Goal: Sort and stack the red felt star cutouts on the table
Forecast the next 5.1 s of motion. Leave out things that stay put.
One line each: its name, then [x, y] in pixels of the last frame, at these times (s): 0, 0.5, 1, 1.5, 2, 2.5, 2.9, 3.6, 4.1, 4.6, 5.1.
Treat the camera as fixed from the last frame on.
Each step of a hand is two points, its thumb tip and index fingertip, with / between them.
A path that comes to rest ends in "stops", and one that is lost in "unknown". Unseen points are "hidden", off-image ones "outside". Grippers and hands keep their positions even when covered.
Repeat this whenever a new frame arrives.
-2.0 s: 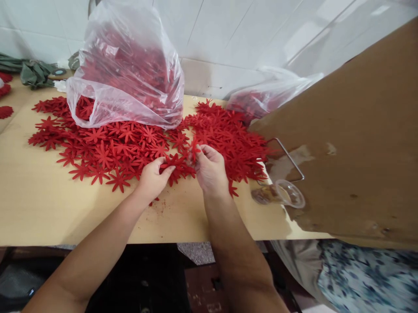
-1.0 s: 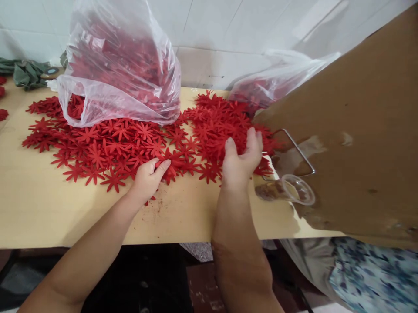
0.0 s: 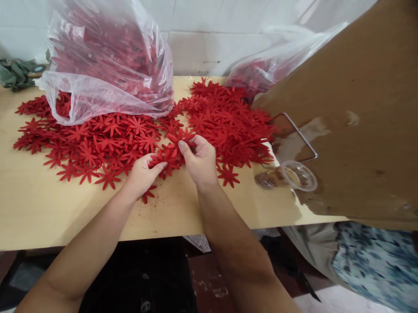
small stack of red felt stars: [170, 153] [171, 152] [173, 148] [168, 151] [157, 153] [161, 155] [163, 153] [154, 156] [159, 156] [185, 143] [218, 135]
red felt star cutout: hidden hidden hidden hidden hidden hidden hidden [161, 160] [201, 145] [242, 111] hidden
left hand: [168, 163]/[168, 158] [168, 159]/[164, 166] [159, 158]/[161, 160] [164, 156]/[162, 150] [159, 153]/[157, 151] [161, 155]/[160, 167] [163, 159]/[163, 155] [156, 152]/[154, 157] [162, 151]/[156, 155] [192, 138]/[184, 149] [230, 134]/[223, 139]
right hand: [178, 139]/[181, 147] [180, 138]/[180, 142] [180, 138]/[178, 144] [172, 144]/[178, 159] [161, 155]/[161, 162] [161, 156]/[162, 159] [163, 154]/[166, 161] [153, 169]/[160, 172] [199, 148]/[206, 158] [228, 119]/[237, 105] [218, 135]/[215, 133]

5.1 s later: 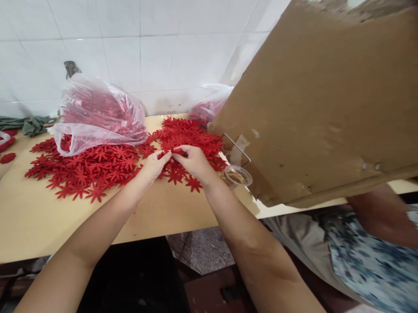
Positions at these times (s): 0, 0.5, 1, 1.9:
small stack of red felt stars: [170, 154] [179, 150] [187, 144] [186, 143]
left hand: [174, 153]/[172, 156] [177, 148]/[176, 150] [176, 142]/[183, 147] [179, 148]/[180, 144]
right hand: [170, 154]/[169, 153] [191, 135]/[197, 149] [198, 131]/[201, 146] [193, 131]/[201, 139]

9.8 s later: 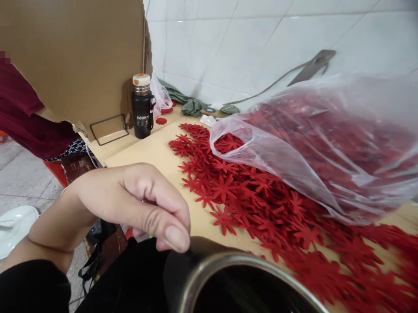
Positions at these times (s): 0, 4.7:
black mug with metal rim: [245, 283] [134, 133]
left hand: [200, 255]/[171, 263] [193, 128]/[191, 134]

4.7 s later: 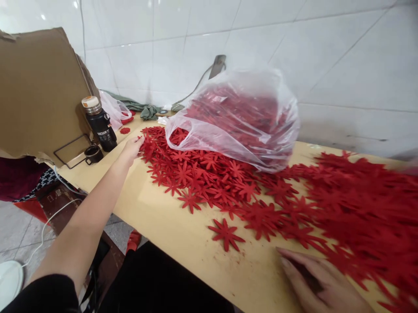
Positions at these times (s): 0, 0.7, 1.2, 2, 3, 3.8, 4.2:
small stack of red felt stars: [145, 139] [229, 201] [253, 222] [257, 203] [249, 197] [231, 205] [229, 205]
left hand: [146, 136]/[147, 141] [235, 202]/[241, 198] [255, 194]/[250, 178] [251, 169]/[278, 159] [238, 172]/[255, 165] [243, 184]/[247, 176] [235, 184]/[258, 182]
right hand: [282, 260]/[275, 254] [263, 176]/[232, 169] [292, 212]/[256, 180] [299, 218]/[268, 162] [248, 179]/[240, 158] [246, 177]/[245, 160] [261, 175]/[242, 162]

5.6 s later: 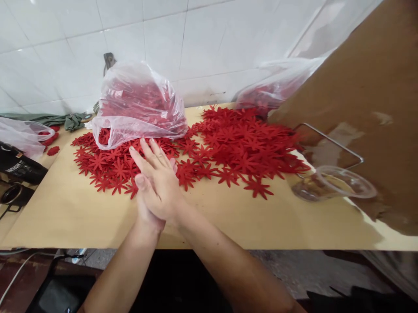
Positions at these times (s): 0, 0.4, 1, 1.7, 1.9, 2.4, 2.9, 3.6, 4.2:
small stack of red felt stars: hidden hidden [162, 187] [159, 179] [157, 178] [160, 176] [158, 178] stops
left hand: [137, 170]/[145, 150] [134, 166]/[151, 151] [149, 165]/[161, 154] [147, 165]/[160, 164] [150, 164]/[159, 162] [162, 172]/[163, 155] [159, 174]/[158, 158] [160, 177]/[161, 161] [157, 176]/[157, 163]
right hand: [133, 173]/[129, 147] [122, 184]/[123, 149] [154, 147]/[148, 132] [205, 145]/[196, 143] [265, 152]/[260, 146] [310, 173]/[322, 172] [329, 165]/[331, 178] unknown

